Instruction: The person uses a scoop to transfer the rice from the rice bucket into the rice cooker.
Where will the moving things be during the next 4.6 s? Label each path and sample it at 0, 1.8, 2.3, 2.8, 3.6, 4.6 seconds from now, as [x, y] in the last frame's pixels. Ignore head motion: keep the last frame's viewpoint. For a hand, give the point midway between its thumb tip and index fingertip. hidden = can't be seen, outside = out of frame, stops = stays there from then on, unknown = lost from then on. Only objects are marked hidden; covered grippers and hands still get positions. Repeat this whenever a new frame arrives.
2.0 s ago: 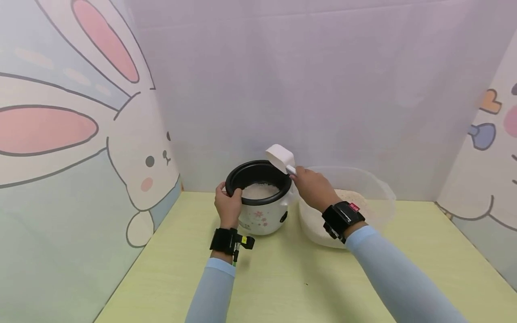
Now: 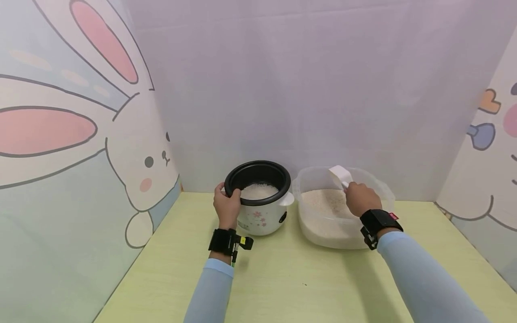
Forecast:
white plastic scoop: [341, 177] [333, 204] [331, 205] [328, 206] [327, 207] [320, 191]
right hand: [350, 194] [345, 213] unknown

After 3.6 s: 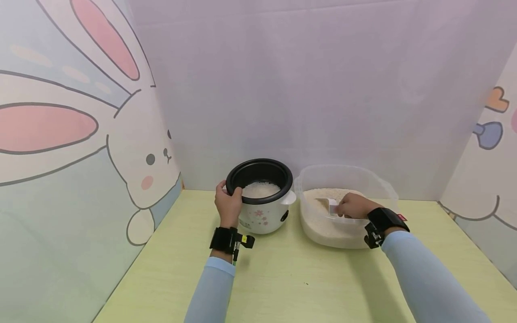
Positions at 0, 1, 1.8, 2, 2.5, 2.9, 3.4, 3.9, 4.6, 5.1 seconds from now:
white plastic scoop: [329, 206] [322, 189] [323, 173] [319, 166] [290, 156] [279, 160] [274, 165] stops
right hand: [338, 213] [340, 197] [340, 184] [335, 178] [306, 168] [294, 170] [287, 176] [290, 180] stops

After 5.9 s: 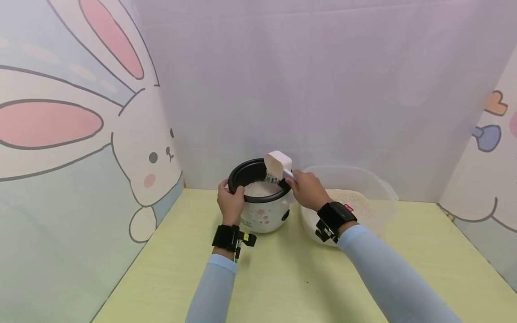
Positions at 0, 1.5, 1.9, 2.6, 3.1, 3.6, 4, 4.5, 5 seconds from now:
white plastic scoop: [279, 165] [274, 170] [279, 169] [303, 160] [325, 166] [343, 182] [350, 193] [348, 201] [340, 205]
right hand: [292, 183] [292, 189] [296, 188] [319, 182] [339, 188] [354, 199] [362, 206] [359, 209] [350, 211]

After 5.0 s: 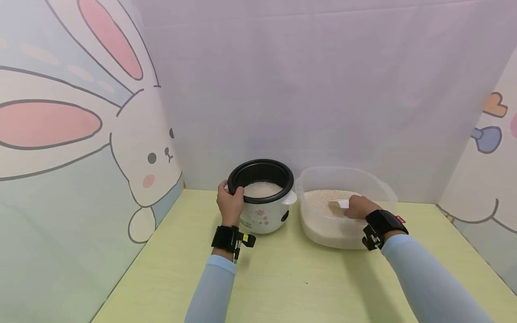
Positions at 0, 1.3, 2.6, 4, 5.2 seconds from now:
white plastic scoop: [340, 206] [333, 209] [327, 206] [329, 184] [322, 161]
right hand: [350, 212] [346, 214] [338, 211] [346, 194] [333, 172]

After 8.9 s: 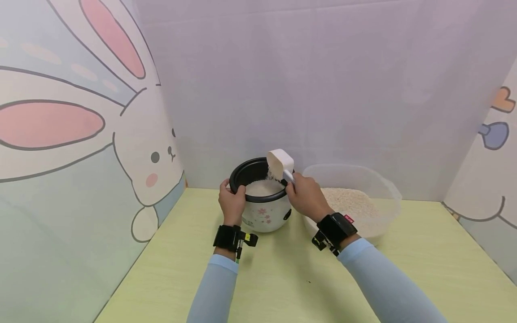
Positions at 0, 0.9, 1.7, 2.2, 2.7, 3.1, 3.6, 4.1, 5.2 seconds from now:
white plastic scoop: [281, 164] [276, 166] [275, 169] [295, 163] [321, 164] [338, 171] [347, 189] [356, 194] [338, 207]
right hand: [294, 187] [292, 189] [294, 189] [312, 187] [335, 189] [348, 195] [354, 205] [358, 209] [349, 212]

